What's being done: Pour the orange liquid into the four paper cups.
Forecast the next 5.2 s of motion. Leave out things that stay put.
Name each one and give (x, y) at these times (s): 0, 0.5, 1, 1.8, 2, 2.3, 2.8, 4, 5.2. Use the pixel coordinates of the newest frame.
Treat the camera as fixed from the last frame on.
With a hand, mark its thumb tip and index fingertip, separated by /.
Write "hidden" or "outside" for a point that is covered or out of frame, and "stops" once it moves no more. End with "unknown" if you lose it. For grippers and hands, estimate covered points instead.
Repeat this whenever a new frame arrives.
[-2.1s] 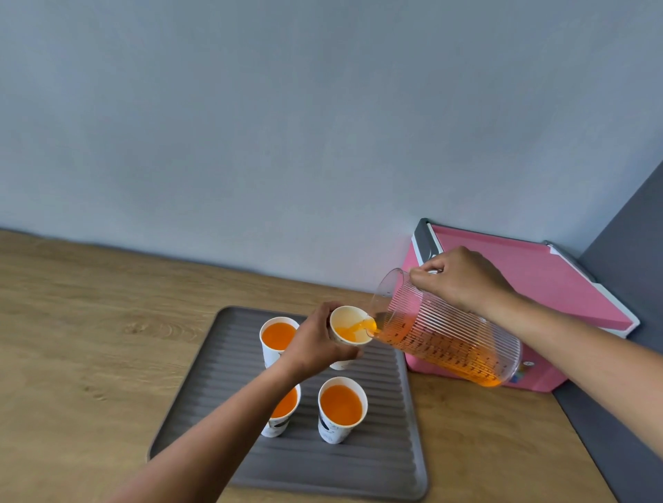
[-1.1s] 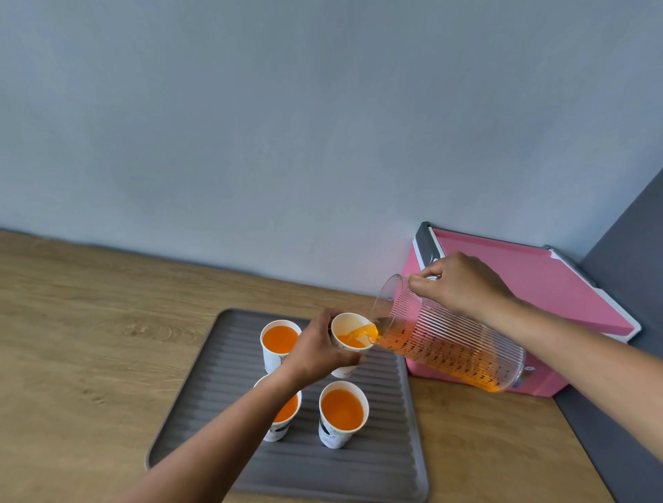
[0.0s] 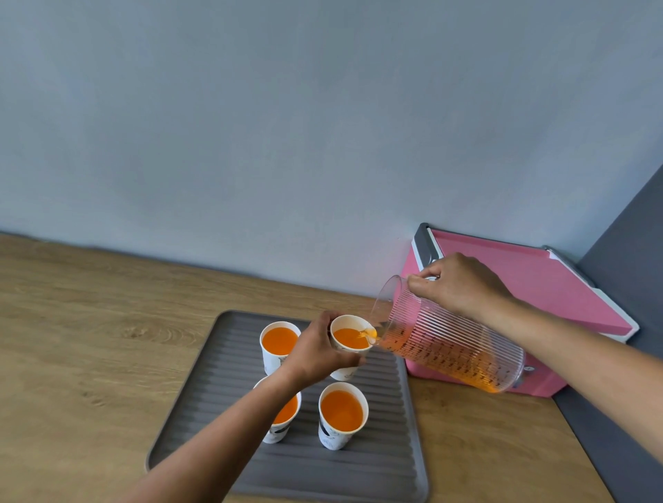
clear plastic measuring pitcher: (445, 339) (446, 339) (444, 341) (440, 360) (435, 374) (429, 380) (425, 384) (450, 411) (529, 446)
left hand: (364, 358)/(344, 312) (366, 359)/(346, 315) (365, 361)/(346, 318) (365, 359)/(347, 316) (366, 359)/(349, 316) (362, 360)/(343, 318) (355, 375)/(344, 330) (441, 408)/(412, 335) (558, 470)/(510, 379)
right hand: (406, 274)/(411, 280) (406, 276)/(416, 288) (405, 277)/(411, 285) (430, 292)/(448, 323) (445, 308)/(457, 342) (458, 323)/(458, 353) (460, 326)/(450, 342) (513, 373)/(489, 383) (604, 447)/(581, 423)

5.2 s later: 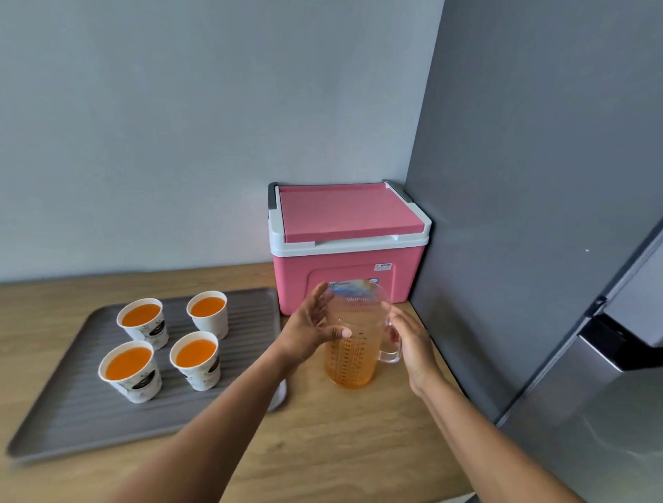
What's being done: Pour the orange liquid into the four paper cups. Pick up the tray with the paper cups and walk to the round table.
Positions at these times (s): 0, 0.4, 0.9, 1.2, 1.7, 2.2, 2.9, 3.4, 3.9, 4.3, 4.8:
white paper cup: (209, 314) (209, 314) (209, 314) (209, 314) (209, 314) (209, 314) (209, 314) (209, 314) (210, 310) (206, 309) (192, 311)
white paper cup: (132, 371) (132, 371) (132, 371) (132, 371) (126, 369) (127, 363) stops
white paper cup: (197, 361) (197, 361) (197, 361) (197, 361) (201, 358) (193, 354) (186, 349) stops
left hand: (349, 338)/(325, 286) (323, 342)/(305, 308) (177, 406)/(168, 391) (132, 415)/(81, 375) (139, 396)/(120, 356) (138, 382)/(120, 353) (136, 377)/(117, 346) (105, 372)/(99, 338) (112, 320)/(127, 300) (123, 318)/(133, 299) (119, 318)/(132, 299)
right hand: (393, 314)/(381, 303) (399, 319)/(395, 300) (241, 380)/(238, 361) (185, 402)/(228, 347) (177, 386)/(207, 351) (173, 379)/(195, 348) (165, 373)/(192, 341) (224, 356)/(231, 328) (202, 330)/(215, 298) (194, 325)/(210, 291) (180, 328)/(197, 292)

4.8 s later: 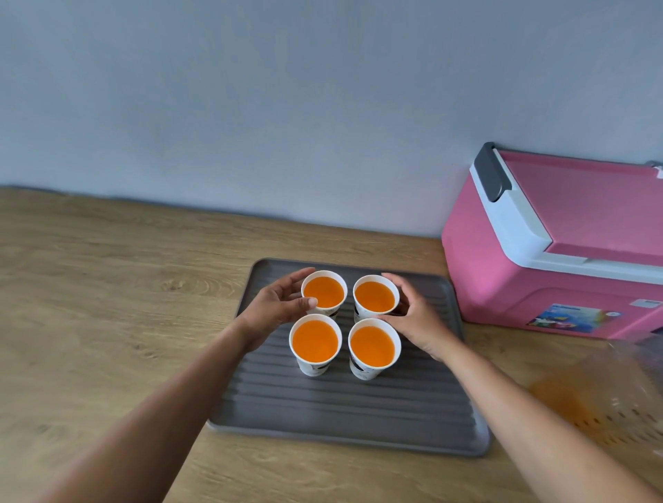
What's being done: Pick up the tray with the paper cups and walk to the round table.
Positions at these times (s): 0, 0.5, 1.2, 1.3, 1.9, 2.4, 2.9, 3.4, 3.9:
white paper cup: (315, 345) (315, 345) (315, 345) (315, 345) (315, 345) (315, 345) (315, 345) (315, 345) (309, 362)
white paper cup: (372, 348) (372, 348) (372, 348) (372, 348) (372, 348) (372, 348) (372, 348) (372, 348) (368, 367)
gray ribbed tray: (348, 351) (348, 351) (348, 351) (348, 351) (348, 351) (348, 351) (348, 351) (347, 348) (344, 364)
left hand: (320, 303)/(314, 270) (317, 302)/(313, 272) (284, 288)/(282, 278) (288, 283)/(287, 281) (301, 287)/(305, 283) (298, 283)/(303, 280) (251, 304)/(239, 291) (245, 313)/(237, 295) (235, 326)/(232, 301)
right hand: (367, 320)/(380, 275) (365, 320)/(377, 275) (408, 309)/(410, 293) (410, 299)/(406, 294) (395, 293)/(387, 290) (394, 295)/(388, 292) (439, 326)/(443, 323) (456, 334)/(467, 323) (469, 358)/(469, 342)

